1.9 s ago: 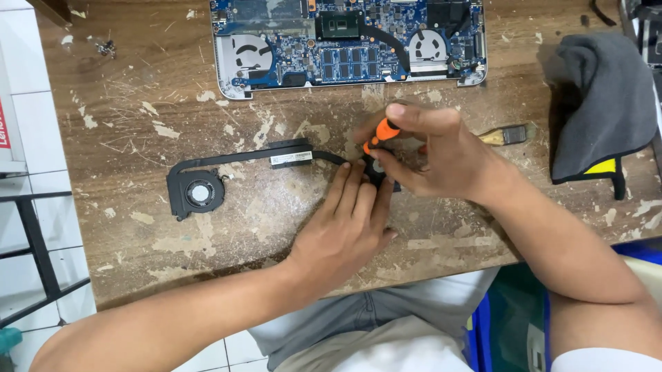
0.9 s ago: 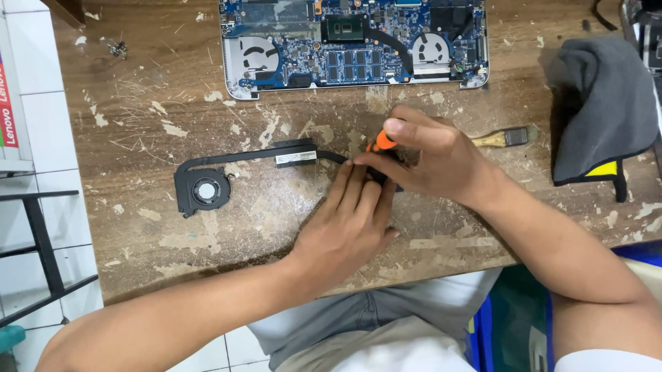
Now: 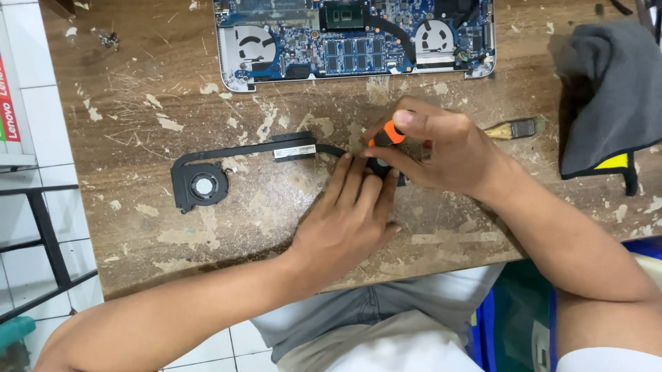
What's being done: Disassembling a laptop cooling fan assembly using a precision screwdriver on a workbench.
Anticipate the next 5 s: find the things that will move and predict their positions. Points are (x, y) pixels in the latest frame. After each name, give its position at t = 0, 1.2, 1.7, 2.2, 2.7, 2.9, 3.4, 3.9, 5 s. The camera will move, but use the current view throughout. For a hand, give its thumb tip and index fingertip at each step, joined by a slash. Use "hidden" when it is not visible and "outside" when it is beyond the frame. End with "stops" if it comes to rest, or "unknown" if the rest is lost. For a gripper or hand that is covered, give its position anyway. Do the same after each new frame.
orange and black precision screwdriver: (391, 132) (428, 110) (415, 126) (395, 144) (388, 160) (384, 163) (378, 165) (376, 170) (435, 128)
left hand: (395, 228)/(390, 170) (395, 227)/(392, 172) (398, 228)/(392, 180) (393, 227)/(391, 185) (395, 238)/(389, 186) (397, 243)/(388, 187) (394, 242)/(385, 188) (395, 243)/(383, 190) (404, 233)/(391, 185)
right hand: (375, 158)/(388, 115) (396, 135)/(464, 93) (392, 160)/(442, 104) (379, 173)/(418, 123) (382, 179)/(395, 148) (390, 171)/(385, 160) (382, 176)/(378, 164) (374, 186)/(375, 172) (419, 160)/(453, 102)

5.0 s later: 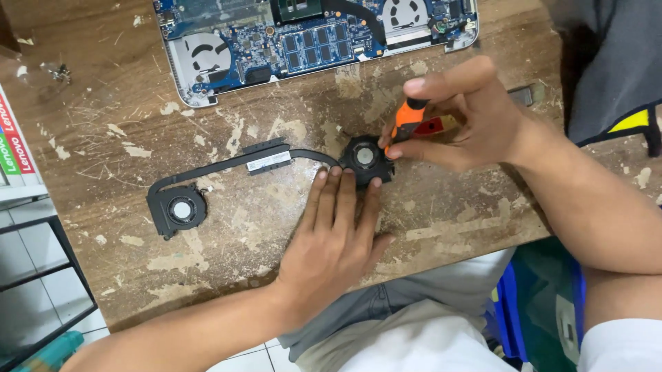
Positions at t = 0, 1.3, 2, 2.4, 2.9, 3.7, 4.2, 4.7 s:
orange and black precision screwdriver: (407, 120) (393, 163) (410, 104) (409, 107) (401, 111) (405, 116) (399, 110) (501, 8)
left hand: (395, 232)/(375, 182) (388, 223)/(380, 175) (388, 219)/(378, 168) stops
right hand: (398, 154)/(418, 91) (400, 175)/(407, 158) (396, 135)/(442, 80) (392, 139)/(432, 78) (396, 133)/(417, 86) (384, 141)/(419, 94) (381, 134)/(409, 83) (496, 0)/outside

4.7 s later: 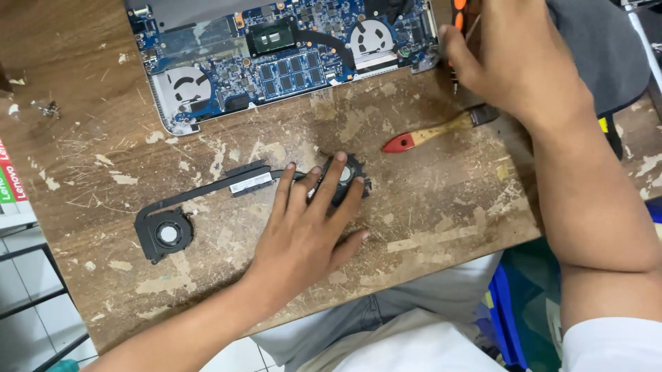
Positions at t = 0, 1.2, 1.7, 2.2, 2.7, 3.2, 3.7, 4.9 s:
orange and black precision screwdriver: (457, 31) (456, 43) (452, 55) stops
gray and yellow microfiber cloth: (605, 60) (605, 60) (552, 111) (482, 193) (477, 179) (455, 170) stops
small wooden brush with red tip: (440, 129) (440, 129) (440, 129) (411, 120) (412, 117) (386, 113) (375, 108) (358, 113)
left hand: (367, 232)/(359, 182) (363, 238)/(356, 181) (356, 205)/(347, 168) (355, 205)/(333, 156) (353, 209)/(338, 155) (354, 206)/(320, 151) (352, 208)/(322, 148) (330, 214)/(325, 165)
right hand: (453, 24)/outside (465, 31)/(478, 4) (530, 64)/(519, 27) (371, 173)/(369, 163) (363, 177)/(355, 169) (338, 171)/(331, 166) (338, 190)/(336, 186) (349, 204)/(347, 197)

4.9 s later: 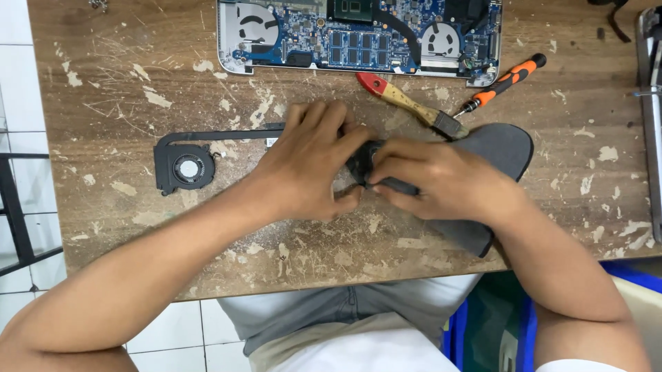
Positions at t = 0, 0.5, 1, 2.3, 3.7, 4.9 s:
gray and yellow microfiber cloth: (477, 183) (497, 186) (493, 175) (493, 167) (489, 163) (483, 168)
left hand: (354, 194)/(361, 146) (360, 199)/(373, 134) (365, 197)/(373, 136) stops
right hand: (378, 189)/(377, 181) (425, 160)/(425, 157) (413, 146)/(409, 143) (398, 171)/(389, 168) (389, 168)/(384, 164) (388, 175)/(379, 171)

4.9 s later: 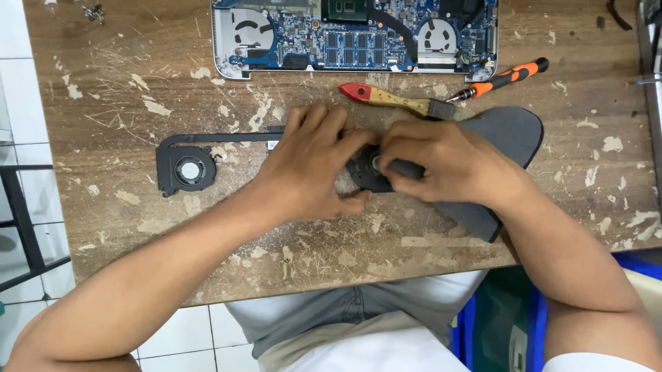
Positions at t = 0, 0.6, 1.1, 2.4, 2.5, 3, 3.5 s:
gray and yellow microfiber cloth: (486, 165) (473, 175) (469, 174) (500, 163) (503, 161) (496, 166) (479, 167)
left hand: (369, 203)/(374, 138) (367, 205)/(362, 143) (364, 210)/(372, 121) (356, 195)/(377, 142) (356, 196)/(378, 142) (372, 198)/(377, 144) (371, 199)/(368, 116)
right hand: (390, 175)/(381, 171) (370, 173)/(367, 166) (367, 187)/(366, 182) (420, 194)/(413, 196) (420, 185)/(413, 184) (399, 166)/(398, 164) (376, 157)/(372, 154)

